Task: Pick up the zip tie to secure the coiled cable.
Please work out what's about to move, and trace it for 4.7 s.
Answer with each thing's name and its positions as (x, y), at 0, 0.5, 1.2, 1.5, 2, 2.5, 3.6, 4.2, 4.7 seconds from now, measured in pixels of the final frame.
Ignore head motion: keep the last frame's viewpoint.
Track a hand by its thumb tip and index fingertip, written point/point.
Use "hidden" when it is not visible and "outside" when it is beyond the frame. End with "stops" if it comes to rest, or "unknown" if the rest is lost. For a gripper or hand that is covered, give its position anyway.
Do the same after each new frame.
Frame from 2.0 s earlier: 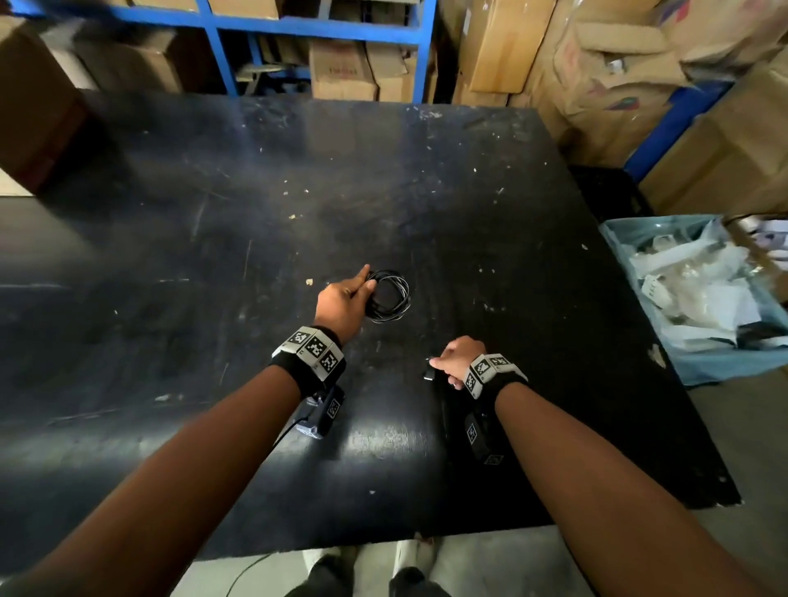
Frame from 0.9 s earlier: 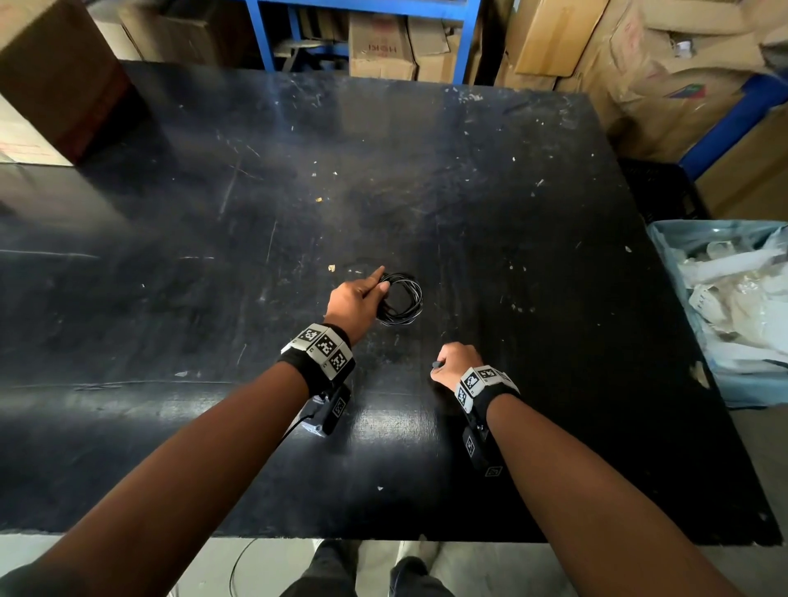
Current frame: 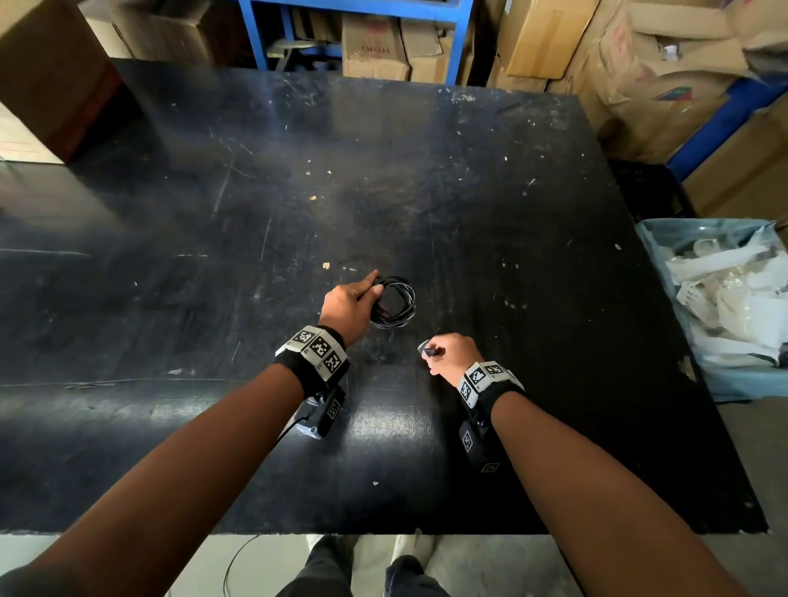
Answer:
coiled black cable: (393, 302) (359, 255) (339, 189) (336, 183) (344, 185) (341, 182) (335, 186) (335, 193) (345, 199)
black zip tie: (427, 350) (413, 224) (364, 165) (360, 163) (362, 170) (361, 163) (356, 172) (359, 178) (368, 176)
left hand: (379, 287)/(376, 272) (344, 240)/(336, 228) (320, 167)/(311, 150) (315, 164)/(306, 147) (323, 164)/(315, 144) (320, 160)/(312, 141) (313, 167)/(306, 146) (314, 171)/(311, 154) (330, 180)/(338, 179)
right hand: (434, 357)/(425, 360) (410, 244)/(408, 238) (355, 181)/(358, 169) (352, 180)/(352, 166) (350, 181)/(352, 172) (350, 173)/(358, 178) (349, 173)/(347, 174) (340, 189)/(348, 187) (355, 177)/(354, 178)

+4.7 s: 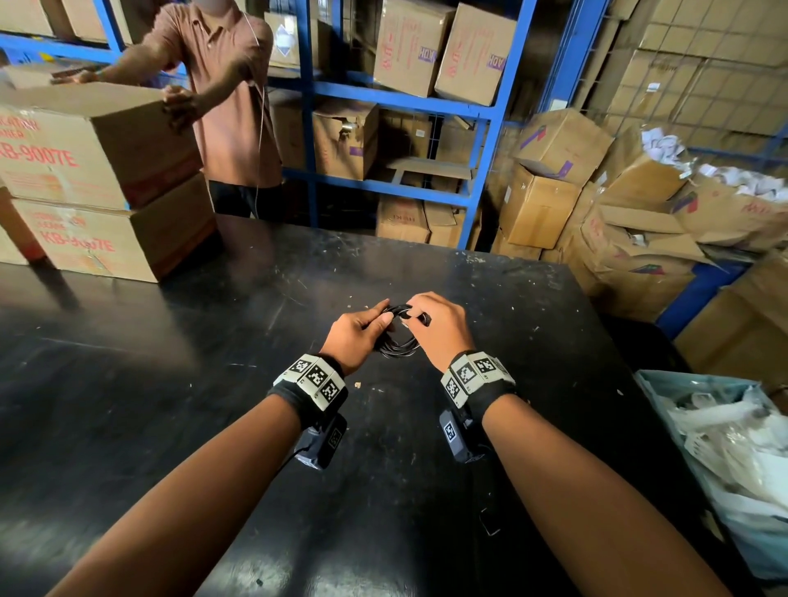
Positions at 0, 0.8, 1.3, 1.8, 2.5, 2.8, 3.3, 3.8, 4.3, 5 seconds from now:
black zip tie: (417, 316) (410, 307) (409, 304) (408, 299) (416, 300) (417, 296) (415, 296) (422, 299) (423, 319) (416, 340)
left hand: (389, 316)/(393, 316) (387, 310)/(393, 298) (380, 311)/(384, 294) stops
right hand: (408, 316)/(407, 317) (409, 307)/(414, 310) (402, 314)/(418, 317) (408, 302)/(412, 311) (413, 300)/(421, 309) (412, 295)/(428, 294) (413, 296)/(413, 305) (417, 298)/(423, 311) (410, 324)/(411, 317) (411, 315)/(414, 298)

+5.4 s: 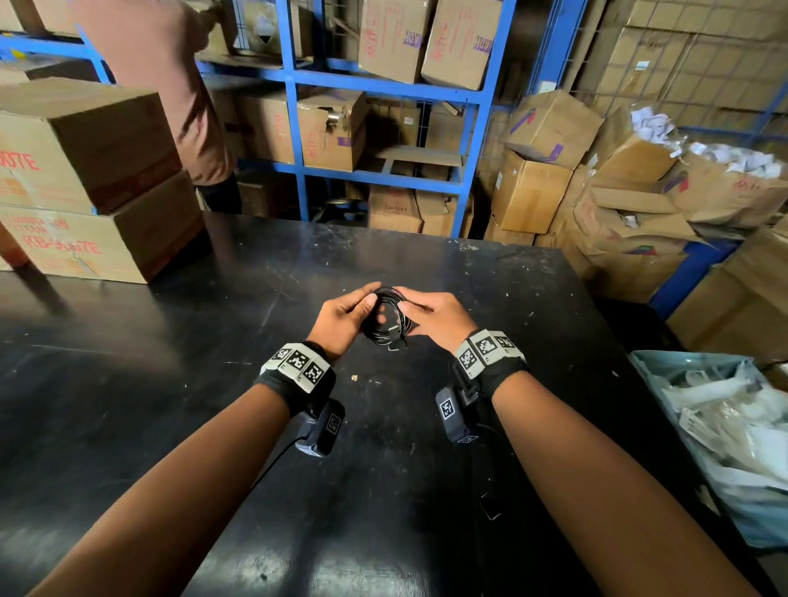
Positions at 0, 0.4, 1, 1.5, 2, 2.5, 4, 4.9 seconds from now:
coiled black cable: (387, 315) (389, 316) (408, 321) (434, 363) (448, 388) (442, 400) (419, 398) (400, 338)
black zip tie: (396, 342) (396, 344) (407, 351) (429, 393) (443, 419) (437, 432) (413, 431) (399, 369)
black zip tie: (490, 507) (490, 507) (490, 507) (492, 504) (493, 502) (488, 488) (458, 473) (429, 318)
left hand: (371, 300)/(377, 284) (376, 298)/(380, 290) (396, 315)/(397, 288) (421, 352)/(421, 334) (435, 378)/(436, 359) (430, 391)/(431, 371) (409, 388)/(413, 371) (390, 331)/(387, 319)
right hand: (403, 306)/(396, 289) (404, 311)/(402, 294) (422, 321)/(425, 306) (471, 395)/(470, 404) (491, 514)/(491, 498) (490, 499)/(477, 491) (450, 477)/(468, 485) (425, 331)/(431, 328)

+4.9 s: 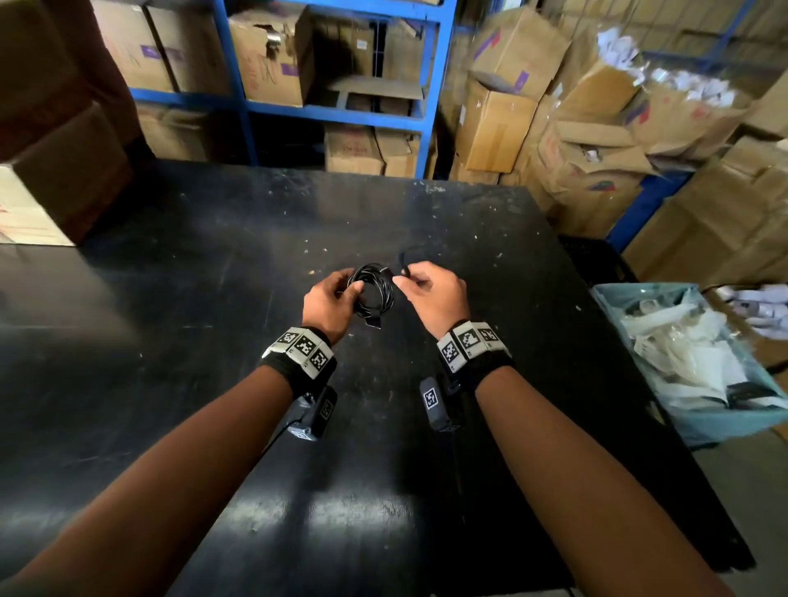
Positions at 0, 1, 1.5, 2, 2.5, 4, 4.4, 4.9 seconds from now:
coiled black cable: (372, 289) (379, 261) (380, 261) (383, 267) (384, 273) (382, 282) stops
black zip tie: (373, 321) (379, 294) (380, 296) (382, 302) (386, 305) (379, 313) (378, 313) (371, 311)
black zip tie: (404, 266) (390, 254) (400, 258) (406, 258) (409, 260) (393, 247) stops
left hand: (361, 283)/(357, 271) (365, 253)/(358, 236) (365, 253)/(363, 235) (372, 255)/(382, 246) (370, 261)/(381, 251) (367, 269)/(379, 245) (366, 272)/(375, 245) (363, 271)/(373, 247)
right hand: (399, 280)/(404, 277) (379, 266)/(387, 262) (387, 262)/(393, 264) (388, 263)/(396, 265) (400, 263)/(398, 263) (393, 254)/(404, 257) (391, 251)/(396, 247) (391, 253)/(384, 245)

